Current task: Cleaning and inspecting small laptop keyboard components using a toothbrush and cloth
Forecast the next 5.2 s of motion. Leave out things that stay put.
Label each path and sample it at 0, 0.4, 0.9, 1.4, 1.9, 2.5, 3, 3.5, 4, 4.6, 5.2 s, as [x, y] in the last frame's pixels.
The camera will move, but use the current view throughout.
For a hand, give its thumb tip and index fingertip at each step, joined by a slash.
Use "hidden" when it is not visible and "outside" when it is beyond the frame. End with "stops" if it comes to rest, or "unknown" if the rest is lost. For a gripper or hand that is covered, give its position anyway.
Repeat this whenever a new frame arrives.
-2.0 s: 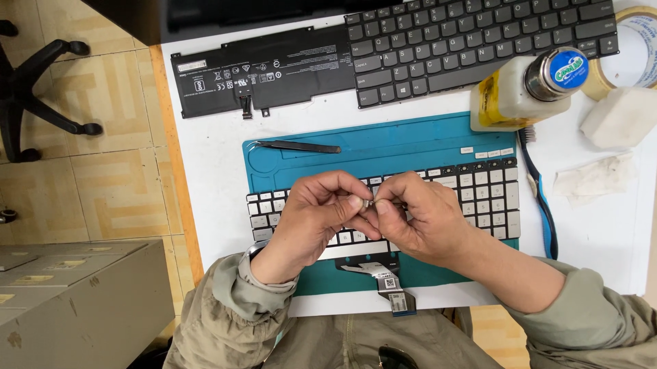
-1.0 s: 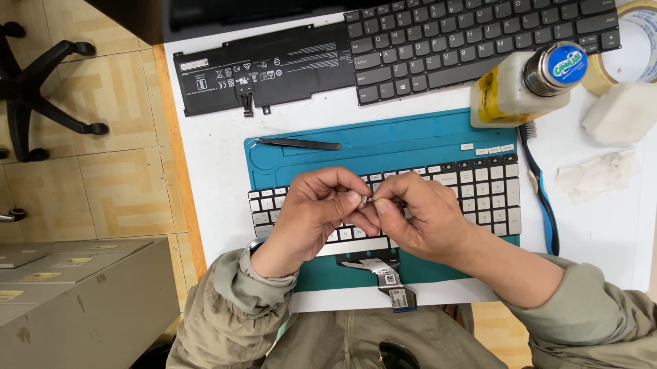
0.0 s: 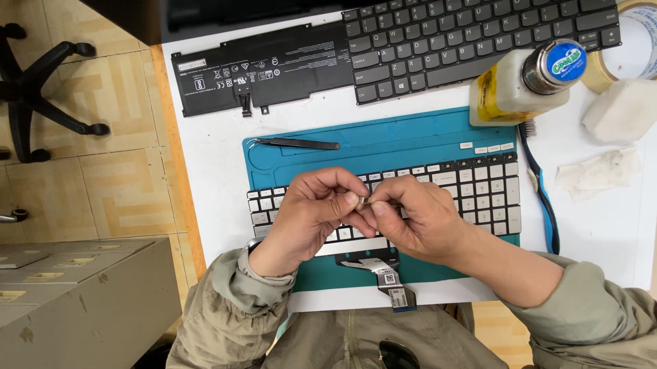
tiny key hinge clip: hidden hidden [378, 198] [390, 213] [378, 197] hidden hidden hidden hidden [384, 215] [381, 206]
left hand: [359, 197]/[367, 196] [359, 198]/[366, 198] [358, 194]/[368, 194] [353, 191]/[353, 177] [358, 191]/[355, 168] [359, 195]/[350, 175] [361, 197]/[348, 176] [363, 199]/[349, 175] [364, 199]/[350, 176] [366, 200]/[352, 176] [358, 197]/[350, 163]
right hand: [380, 198]/[379, 204] [379, 196]/[377, 202] [389, 195]/[386, 199] [393, 213]/[389, 212] [385, 196]/[382, 196] [378, 199]/[375, 207] [375, 202]/[373, 208] [381, 197]/[380, 201] [377, 202]/[373, 209] [393, 209]/[390, 215] [392, 213]/[391, 216]

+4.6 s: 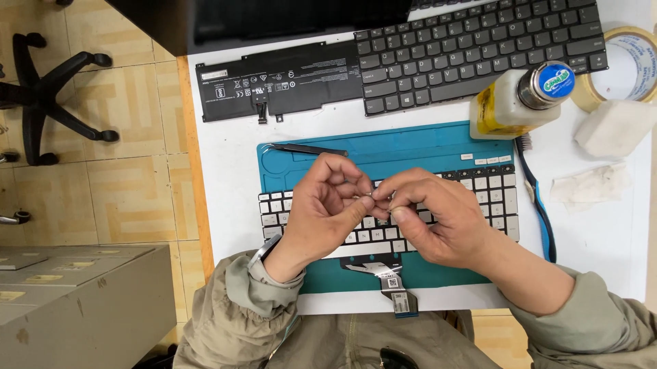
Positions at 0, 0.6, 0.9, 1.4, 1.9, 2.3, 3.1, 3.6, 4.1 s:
tiny key hinge clip: [389, 211] [387, 204] [385, 201] [382, 200] [393, 189] hidden hidden hidden hidden
left hand: [372, 200]/[359, 176] [365, 197]/[357, 165] [370, 198]/[359, 167] [372, 203]/[362, 167] [369, 199]/[352, 182] [374, 204]/[346, 209] [375, 204]/[343, 215] stops
right hand: [398, 205]/[395, 212] [396, 211]/[395, 214] [392, 198]/[389, 200] [389, 198]/[386, 202] [402, 194]/[397, 191] [391, 205]/[389, 207] [384, 207]/[383, 206] stops

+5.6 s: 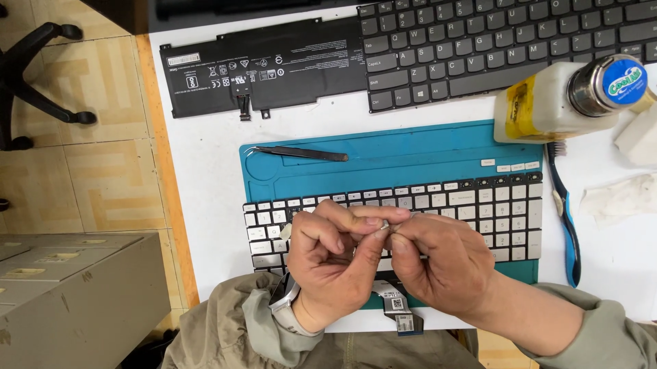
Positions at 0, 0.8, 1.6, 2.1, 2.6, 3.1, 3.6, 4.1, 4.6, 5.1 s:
small silver keycap: [385, 225] [386, 225] [383, 223] [383, 221] [374, 192] [375, 169] [375, 171] [366, 169] stops
tiny key hinge clip: hidden hidden hidden hidden [383, 193] [392, 189] [401, 185] [411, 180] [412, 186] [409, 185]
left hand: [378, 233]/[339, 247] [378, 233]/[339, 250] [377, 232]/[340, 248] [377, 230]/[340, 247] [368, 199]/[327, 213] [367, 173]/[331, 184] [366, 174]/[329, 191] [363, 176]/[330, 177] [360, 179]/[335, 161] [366, 176]/[328, 153]
right hand: [399, 243]/[403, 234] [400, 245]/[407, 235] [395, 244]/[399, 235] [395, 243]/[399, 235] [392, 209]/[395, 192] [389, 185]/[394, 176] [390, 194]/[393, 183] [416, 194]/[413, 188] [424, 195]/[421, 189] [418, 197]/[415, 188]

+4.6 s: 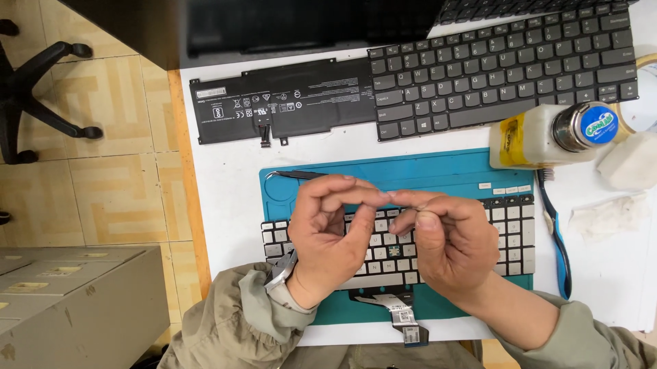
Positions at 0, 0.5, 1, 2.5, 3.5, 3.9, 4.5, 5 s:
small silver keycap: [378, 196] [378, 197] [381, 196] [391, 205] stops
left hand: [372, 203]/[350, 188] [376, 199]/[343, 180] [384, 203]/[370, 170] [395, 213]/[389, 202] [393, 213]/[388, 206] [391, 211]/[388, 205] [397, 214]/[392, 206] [396, 216]/[391, 209]
right hand: [427, 218]/[424, 212] [423, 219]/[419, 211] [428, 222]/[424, 213] [403, 209]/[406, 219] [403, 208]/[405, 220] [396, 213]/[401, 226] [405, 209]/[408, 223] [405, 211]/[408, 225]

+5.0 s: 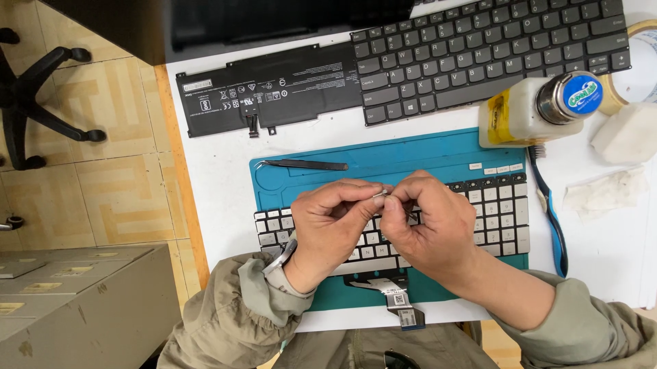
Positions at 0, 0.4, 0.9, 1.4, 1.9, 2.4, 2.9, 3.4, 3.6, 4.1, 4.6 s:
small silver keycap: [381, 193] [380, 193] [380, 194] [379, 192] [377, 194] [379, 202] [366, 195] [371, 199] stops
left hand: [384, 199]/[378, 192] [384, 200]/[378, 193] [385, 199]/[380, 192] [382, 197]/[378, 190] [383, 201]/[378, 190] [376, 202]/[378, 196] [361, 194]/[368, 184] [367, 200]/[372, 193] stops

